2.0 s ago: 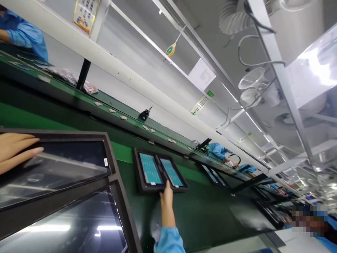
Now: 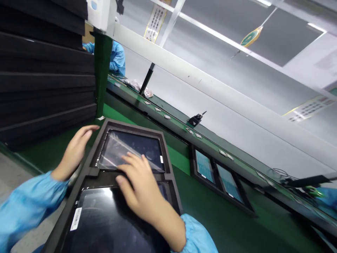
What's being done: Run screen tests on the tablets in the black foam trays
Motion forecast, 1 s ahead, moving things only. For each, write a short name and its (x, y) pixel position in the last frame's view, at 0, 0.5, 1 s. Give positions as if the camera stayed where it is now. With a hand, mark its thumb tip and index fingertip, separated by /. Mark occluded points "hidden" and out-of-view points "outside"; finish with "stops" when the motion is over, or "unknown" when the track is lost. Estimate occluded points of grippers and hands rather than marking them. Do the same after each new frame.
right hand: (118, 180)/(115, 169) (142, 159)/(137, 162) (153, 137)/(151, 138)

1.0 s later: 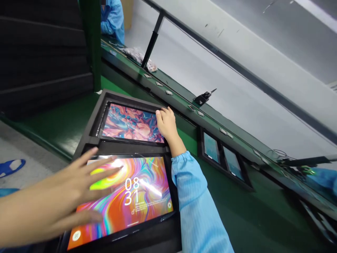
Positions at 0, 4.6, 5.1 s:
right hand: (157, 110)/(155, 112) (164, 188)/(179, 153) (145, 238)/(137, 222)

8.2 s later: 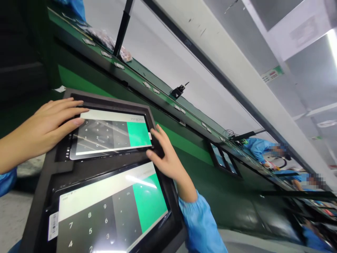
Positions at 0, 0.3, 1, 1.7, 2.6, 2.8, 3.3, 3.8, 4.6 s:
right hand: (148, 152)/(150, 131) outside/(133, 240) (154, 178)/(148, 160) (141, 154)/(132, 148) (156, 159)/(151, 147) (156, 159)/(152, 147) (157, 159)/(154, 146) (157, 158)/(154, 146) (159, 157)/(157, 144)

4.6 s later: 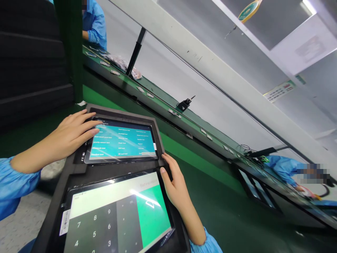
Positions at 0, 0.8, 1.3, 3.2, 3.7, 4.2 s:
black foam tray with two tablets: (118, 168) (118, 168) (118, 168) (204, 211) (200, 157) (202, 154)
left hand: (93, 131)/(101, 123) (91, 130)/(99, 119) (92, 130)/(99, 120) (104, 134)/(107, 128) (109, 133)/(111, 128) (111, 131)/(111, 126)
right hand: (163, 167)/(161, 155) (159, 167)/(153, 157) (144, 160)/(137, 152) (229, 238)/(219, 241) (193, 160)/(189, 158) (187, 147)/(188, 144)

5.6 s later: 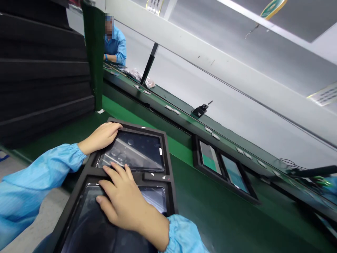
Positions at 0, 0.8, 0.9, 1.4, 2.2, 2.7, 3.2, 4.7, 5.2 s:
right hand: (96, 202)/(99, 186) (159, 175)/(161, 163) (157, 175)/(160, 164) (156, 164)/(157, 155) (150, 161)/(145, 161) (152, 145)/(151, 141) outside (132, 151)/(125, 149) (162, 141)/(163, 134)

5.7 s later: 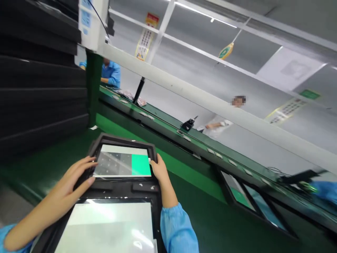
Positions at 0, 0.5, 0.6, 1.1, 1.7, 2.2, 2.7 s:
left hand: (92, 177)/(97, 164) (104, 158)/(108, 151) (104, 158)/(108, 152) (106, 153)/(111, 148) (105, 152)/(108, 152) stops

